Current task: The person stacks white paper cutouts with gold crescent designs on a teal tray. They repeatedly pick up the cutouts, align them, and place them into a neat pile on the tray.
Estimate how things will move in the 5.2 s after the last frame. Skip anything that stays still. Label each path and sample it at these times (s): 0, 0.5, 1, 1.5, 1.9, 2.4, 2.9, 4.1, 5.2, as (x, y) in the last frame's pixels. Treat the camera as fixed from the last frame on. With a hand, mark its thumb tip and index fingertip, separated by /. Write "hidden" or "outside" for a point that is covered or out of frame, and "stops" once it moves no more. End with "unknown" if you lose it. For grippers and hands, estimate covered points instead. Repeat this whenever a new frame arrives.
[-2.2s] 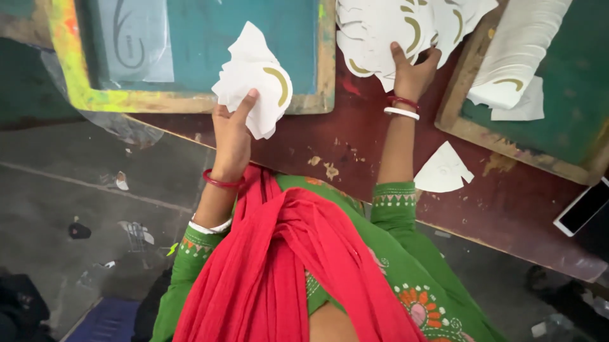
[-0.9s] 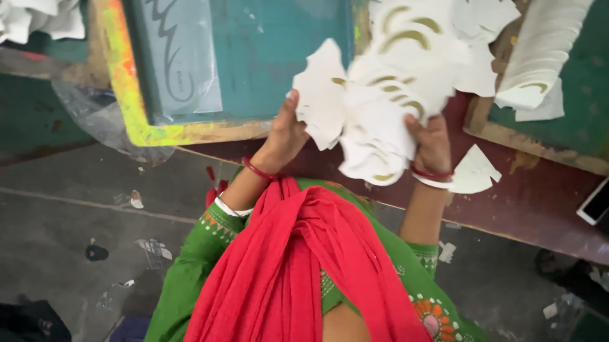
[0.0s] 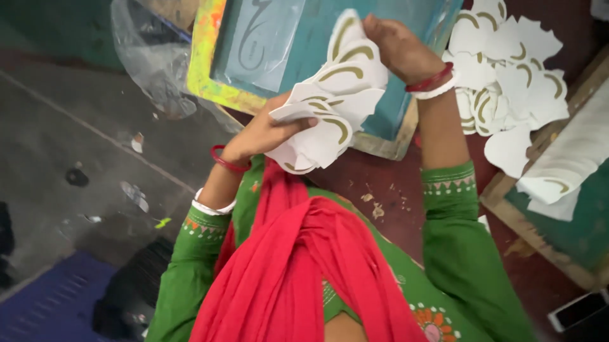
small stack of white cutouts with gold crescents: (314, 128) (298, 127) (295, 134) (334, 145) (346, 137) (335, 107) (346, 101) (410, 103) (336, 94)
large bunch of white cutouts with gold crescents: (347, 85) (312, 72) (313, 86) (339, 102) (346, 88) (320, 63) (335, 48) (326, 77) (300, 102)
few white cutouts with gold crescents: (347, 36) (407, 25) (431, 34) hidden hidden hidden hidden hidden hidden
few white cutouts with gold crescents: hidden hidden (381, 67) (381, 67) (432, 52) (404, 58) stops
left hand: (313, 124)/(320, 99) (289, 117)/(294, 93) (289, 120)/(297, 101) (329, 134)/(333, 115) (336, 128)/(333, 105) (295, 92)/(312, 79) (290, 81)/(326, 66) (314, 78)/(318, 64) (322, 89)/(328, 52)
right hand: (370, 24)/(354, 32) (417, 38)/(438, 18) (450, 31)/(457, 24) (361, 60)/(358, 44) (440, 20)/(433, 11) (349, 100)/(358, 72) (365, 87)/(370, 66) (443, 94)/(435, 84) (360, 84)/(346, 83)

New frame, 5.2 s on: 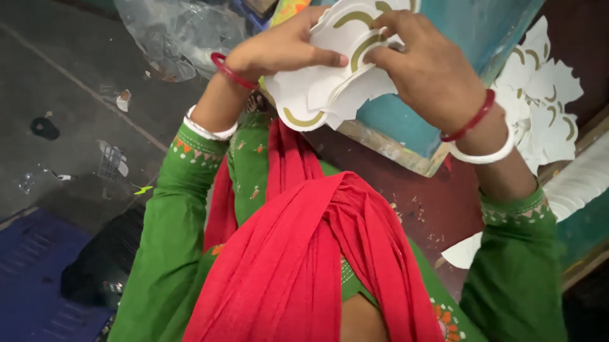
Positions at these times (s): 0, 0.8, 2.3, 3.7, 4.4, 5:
small stack of white cutouts with gold crescents: (360, 71) (336, 45) (343, 59) (398, 46) (392, 48) (393, 49)
large bunch of white cutouts with gold crescents: (319, 71) (316, 76) (350, 26) stops
left hand: (344, 63)/(358, 24) (318, 32)/(336, 18) (332, 15)/(340, 10) (393, 26)/(403, 0) (378, 44)/outside (374, 40)/(377, 19)
right hand: (390, 66)/(377, 61) (363, 58)/(361, 42) (365, 67)/(368, 52) (410, 65)/(415, 34) (409, 64)/(416, 36) (434, 62)/(432, 43)

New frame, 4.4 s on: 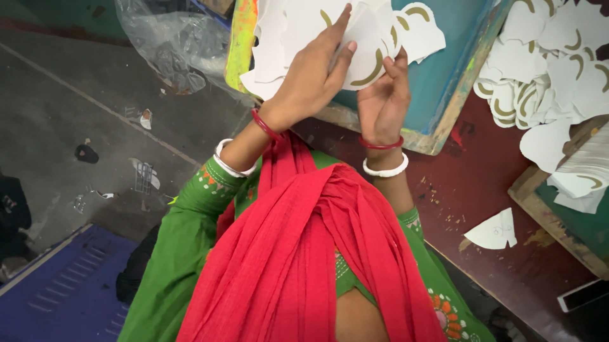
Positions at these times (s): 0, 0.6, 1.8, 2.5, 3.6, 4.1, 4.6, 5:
small stack of white cutouts with gold crescents: (369, 49) (371, 50) (379, 61) (380, 68) (425, 28) hidden hidden hidden
few white cutouts with gold crescents: (421, 32) (421, 32) (421, 32) (421, 32) (421, 32) (391, 46) (401, 44) (431, 35)
left hand: (352, 48)/(346, 4) (348, 45)/(350, 23) (370, 75)/(355, 13) (366, 69)/(365, 37) (357, 29)/outside (328, 36)/(332, 8) (312, 31)/(312, 5) (267, 34)/(258, 11)
right hand: (390, 63)/(395, 33) (416, 57)/(413, 36) (378, 49)/(402, 11) (426, 15)/(430, 16) (454, 27)/(465, 12) (398, 50)/(407, 16) (400, 61)/(417, 38) (433, 28)/(454, 8)

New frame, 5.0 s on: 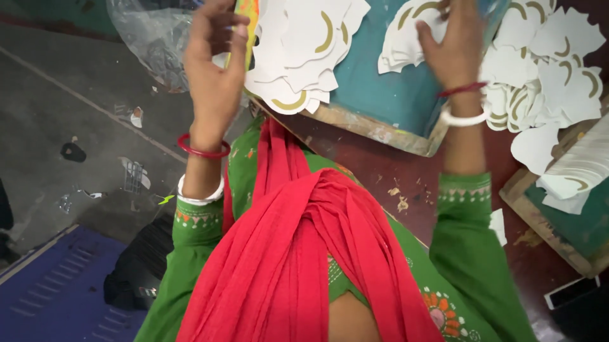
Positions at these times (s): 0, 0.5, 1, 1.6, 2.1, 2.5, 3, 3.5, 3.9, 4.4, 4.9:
large bunch of white cutouts with gold crescents: (300, 49) (283, 33) (276, 41) (277, 46) (317, 56) (285, 47) (287, 41) (287, 50) (291, 78) (300, 76) (305, 92)
few white cutouts with gold crescents: (411, 38) (346, 56) stops
thin stack of white cutouts with gold crescents: hidden hidden hidden hidden hidden hidden (272, 51) (409, 38) (308, 71) (302, 97) (298, 41)
left hand: (241, 29)/(230, 3) (250, 53)/(235, 21) (247, 57)/(237, 21) (246, 58)/(235, 20) (256, 70)/(250, 14) (248, 25)/(280, 8) (232, 36)/(273, 17) (277, 44)/(294, 35) (283, 38)/(309, 41) (304, 84)/(319, 59) (305, 89)/(320, 56)
right hand: (420, 21)/outside (313, 27)/(336, 13) (298, 27)/(307, 15) (296, 25)/(305, 5) (354, 33)/(353, 6) unknown

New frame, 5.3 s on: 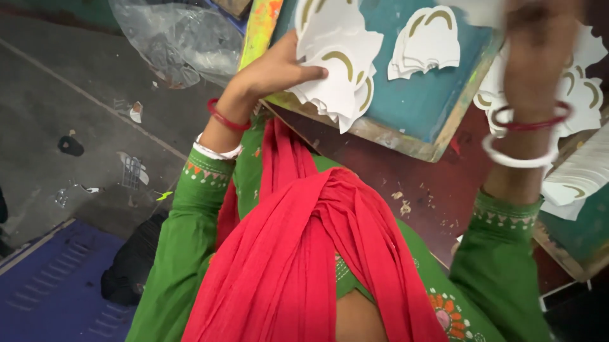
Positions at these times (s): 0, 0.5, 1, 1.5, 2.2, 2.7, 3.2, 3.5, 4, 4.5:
large bunch of white cutouts with gold crescents: (338, 62) (329, 62) (323, 39) (305, 29) (296, 33) (290, 30) (284, 32) (289, 32) (293, 38) (320, 79)
thin stack of white cutouts with gold crescents: hidden hidden (324, 71) (374, 26) (330, 23) outside hidden hidden hidden hidden
thin stack of white cutouts with gold crescents: hidden hidden hidden hidden hidden hidden (340, 37) (339, 32) (377, 45) (320, 45)
left hand: (324, 74)/(326, 36) (316, 79)/(319, 36) (310, 38)/(318, 27) (294, 29)/(298, 18) (287, 37)/(296, 24) (265, 24)/(271, 9) (274, 27)/(275, 12) (284, 33)/(283, 19) (288, 47)/(286, 25) (313, 72)/(329, 34)
right hand: (504, 24)/(505, 9) (385, 20)/(387, 2) (342, 72)/(356, 55) (370, 53)/(407, 16) (341, 31)/(360, 9) outside (353, 32)/(347, 19) (350, 23)/outside (391, 37)/(387, 28) (350, 46)/(336, 35)

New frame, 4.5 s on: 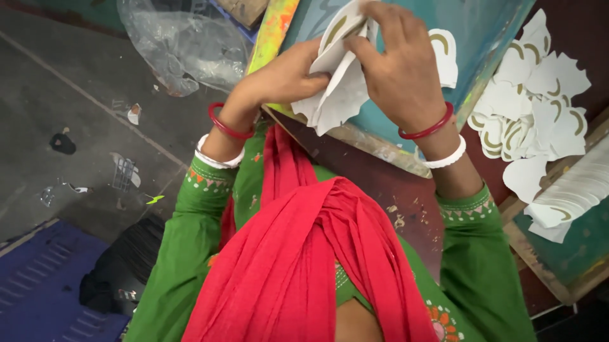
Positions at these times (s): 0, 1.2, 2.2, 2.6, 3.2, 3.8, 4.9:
large bunch of white cutouts with gold crescents: (333, 85) (339, 104) (340, 76) (337, 72) (332, 68) (333, 60) (331, 56)
thin stack of white cutouts with gold crescents: (344, 52) (360, 72) (463, 57) (443, 68) (443, 68) (443, 68) hidden
thin stack of white cutouts with gold crescents: hidden hidden hidden hidden hidden (383, 75) (392, 29)
left hand: (327, 78)/(346, 43) (342, 96)/(359, 73) (330, 78)/(334, 52) (336, 66)/(339, 55) (322, 33)/(341, 38) (316, 24)/(336, 30) (306, 15)/(323, 6)
right hand: (369, 57)/(357, 45) (366, 59)/(384, 34) (489, 32)/(493, 22) (373, 69)/(380, 48) (360, 64)/(371, 48) (375, 90)/(386, 75) (428, 26)/(438, 14)

